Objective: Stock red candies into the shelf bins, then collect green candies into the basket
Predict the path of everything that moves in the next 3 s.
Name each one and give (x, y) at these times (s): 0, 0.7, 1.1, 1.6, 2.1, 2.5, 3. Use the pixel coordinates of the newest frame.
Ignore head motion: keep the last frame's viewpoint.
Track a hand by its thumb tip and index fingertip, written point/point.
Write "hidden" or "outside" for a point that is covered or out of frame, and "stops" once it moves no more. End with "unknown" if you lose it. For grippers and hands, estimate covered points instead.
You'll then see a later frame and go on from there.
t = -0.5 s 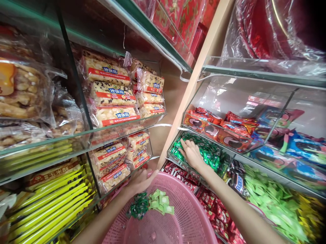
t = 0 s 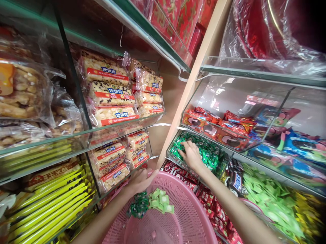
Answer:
right hand: (180, 149)/(180, 145) (180, 149)/(177, 144) (179, 148)/(178, 144) (179, 148)/(179, 145) (181, 143)/(180, 138) (178, 145)/(178, 141) (178, 142)/(178, 140)

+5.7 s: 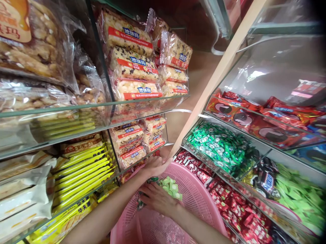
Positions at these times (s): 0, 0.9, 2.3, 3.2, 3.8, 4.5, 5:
pink plastic basket: (168, 213) (169, 214) (168, 215) (168, 209) (171, 201) stops
right hand: (143, 204)/(142, 199) (145, 205)/(144, 194) (137, 211)/(140, 189) (157, 188)/(159, 184) (194, 139)/(197, 141) (186, 137)/(195, 143) (191, 135)/(193, 140)

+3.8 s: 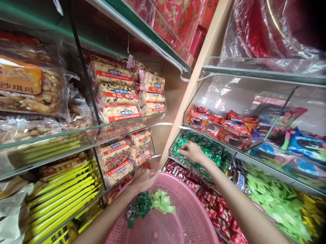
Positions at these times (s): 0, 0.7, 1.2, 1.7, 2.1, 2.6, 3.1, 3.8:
right hand: (179, 150)/(182, 151) (172, 148)/(180, 154) (176, 146)/(179, 150) (176, 144)/(178, 145) (176, 144)/(176, 146) (180, 148)/(174, 146) (178, 150)/(176, 150) (178, 148)/(177, 147)

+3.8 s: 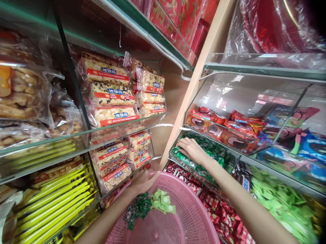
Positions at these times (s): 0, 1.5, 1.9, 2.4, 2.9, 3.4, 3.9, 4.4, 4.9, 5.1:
pink plastic basket: (161, 218) (161, 218) (162, 218) (161, 218) (161, 218) (158, 230) (157, 233) stops
second handful of dark green candies: hidden hidden hidden (185, 144) (185, 146) (164, 175) (132, 215) hidden hidden hidden
left hand: (159, 172)/(155, 175) (159, 173)/(154, 175) (160, 173)/(154, 175) (159, 173)/(154, 175) (158, 174)/(153, 176) (156, 166)/(152, 181) (156, 169)/(151, 183) stops
right hand: (179, 150)/(178, 148) (179, 148)/(182, 146) (181, 150)/(180, 146) (181, 145)/(183, 143) (182, 147)/(182, 144) (163, 178)/(162, 177) (132, 214)/(134, 214) (136, 210)/(134, 210) (135, 216)/(133, 202) (133, 215)/(133, 201)

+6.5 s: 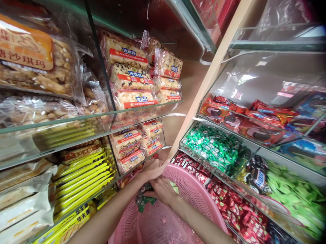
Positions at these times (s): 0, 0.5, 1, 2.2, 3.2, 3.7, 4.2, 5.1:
pink plastic basket: (167, 213) (166, 212) (166, 211) (167, 213) (171, 203) (171, 198) (173, 192) (174, 196)
right hand: (144, 195)/(146, 180) (154, 195)/(160, 187) (157, 197)/(161, 186) (164, 195)/(163, 188) (180, 164)/(182, 167) (211, 164)/(211, 158) (213, 160)/(219, 159) (204, 153)/(203, 151)

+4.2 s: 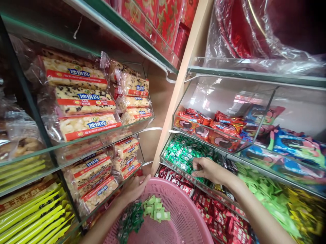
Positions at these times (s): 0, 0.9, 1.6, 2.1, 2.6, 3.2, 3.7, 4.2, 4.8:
pink plastic basket: (156, 221) (157, 227) (157, 231) (157, 232) outside outside outside outside hidden
third handful of dark green candies: hidden (186, 162) (181, 156) (177, 153) (152, 205) (126, 241) (130, 243) (130, 240) (132, 235)
left hand: (150, 176)/(149, 184) (151, 179)/(149, 187) (150, 179)/(150, 187) (151, 177)/(149, 185) (150, 176)/(148, 186) (149, 180)/(146, 190) (149, 181)/(146, 189) (151, 181)/(146, 192) unknown
right hand: (193, 173)/(198, 172) (184, 167)/(183, 164) (178, 162)/(177, 157) (175, 157)/(174, 153) (155, 208)/(154, 204) outside outside outside/(136, 238) outside/(139, 232)

